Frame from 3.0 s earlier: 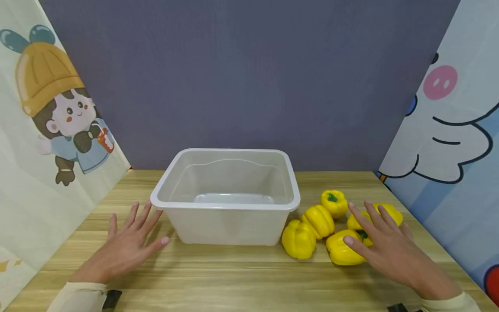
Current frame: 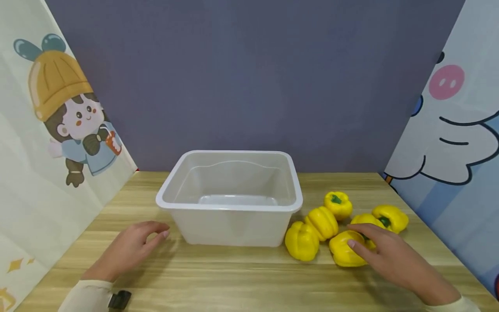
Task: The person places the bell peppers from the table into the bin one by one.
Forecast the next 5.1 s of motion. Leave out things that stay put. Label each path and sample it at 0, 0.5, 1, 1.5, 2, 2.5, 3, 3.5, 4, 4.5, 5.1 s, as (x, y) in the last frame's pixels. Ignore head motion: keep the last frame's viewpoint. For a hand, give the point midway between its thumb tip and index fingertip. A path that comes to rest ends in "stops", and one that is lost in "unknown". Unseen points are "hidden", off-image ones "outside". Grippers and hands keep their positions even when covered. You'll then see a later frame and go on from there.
left hand: (167, 233) (168, 233) (167, 224) (161, 208) (156, 180) (167, 178) (172, 179) stops
right hand: (350, 238) (349, 240) (347, 241) (347, 240) (346, 240) (344, 241) (342, 246) stops

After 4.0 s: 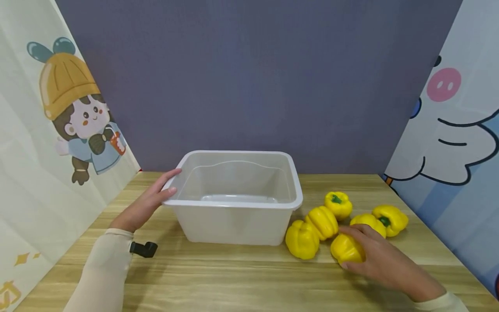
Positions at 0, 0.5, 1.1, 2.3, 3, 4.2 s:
right hand: (342, 251) (342, 249) (341, 247) (340, 247) (339, 245) (340, 237)

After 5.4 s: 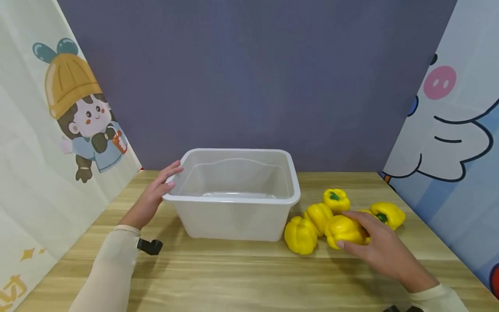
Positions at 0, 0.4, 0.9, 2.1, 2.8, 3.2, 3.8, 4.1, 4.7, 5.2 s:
yellow bell pepper: (345, 233) (344, 232) (342, 230) (340, 227) (340, 227) (339, 227) (339, 228) (340, 228) (339, 225) (335, 221)
right hand: (343, 226) (343, 225) (343, 225) (344, 223) (344, 224) (344, 225) (345, 227) (346, 226) (347, 221) (345, 215)

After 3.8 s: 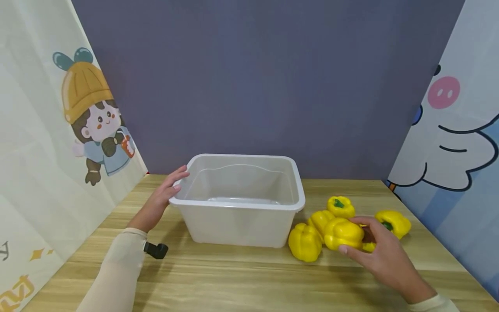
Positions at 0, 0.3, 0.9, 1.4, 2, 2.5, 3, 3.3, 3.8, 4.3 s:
yellow bell pepper: (344, 235) (344, 234) (343, 231) (340, 227) (338, 211) (340, 203) (340, 197) (341, 191) (338, 180) (332, 173)
right hand: (350, 233) (351, 233) (352, 228) (350, 221) (348, 205) (352, 193) (351, 189) (354, 184) (352, 173) (345, 164)

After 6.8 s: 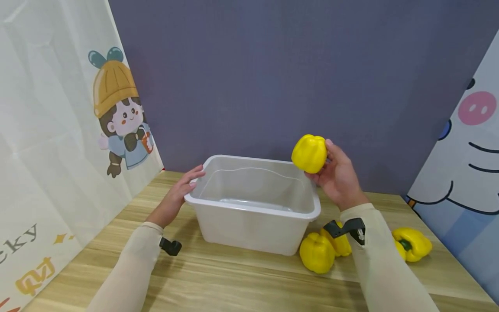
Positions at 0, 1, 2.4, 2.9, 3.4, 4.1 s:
yellow bell pepper: (310, 153) (299, 151) (283, 145) (278, 150) (274, 155) (268, 157)
right hand: (324, 141) (312, 140) (293, 134) (286, 140) (282, 146) (272, 148)

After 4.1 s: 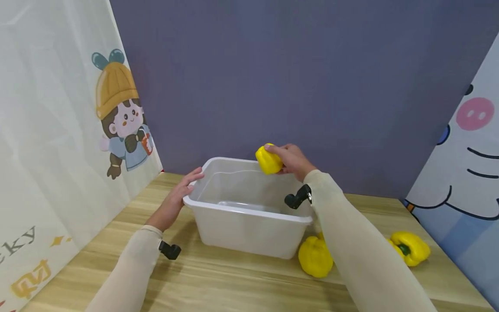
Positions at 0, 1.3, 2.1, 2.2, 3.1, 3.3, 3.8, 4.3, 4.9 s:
yellow bell pepper: (269, 159) (261, 186) (263, 200) (263, 202) (269, 203) (271, 204) (272, 206) (271, 205) hidden
right hand: (273, 151) (258, 181) (258, 198) (258, 199) (262, 205) (264, 207) (264, 210) (266, 209) (259, 197)

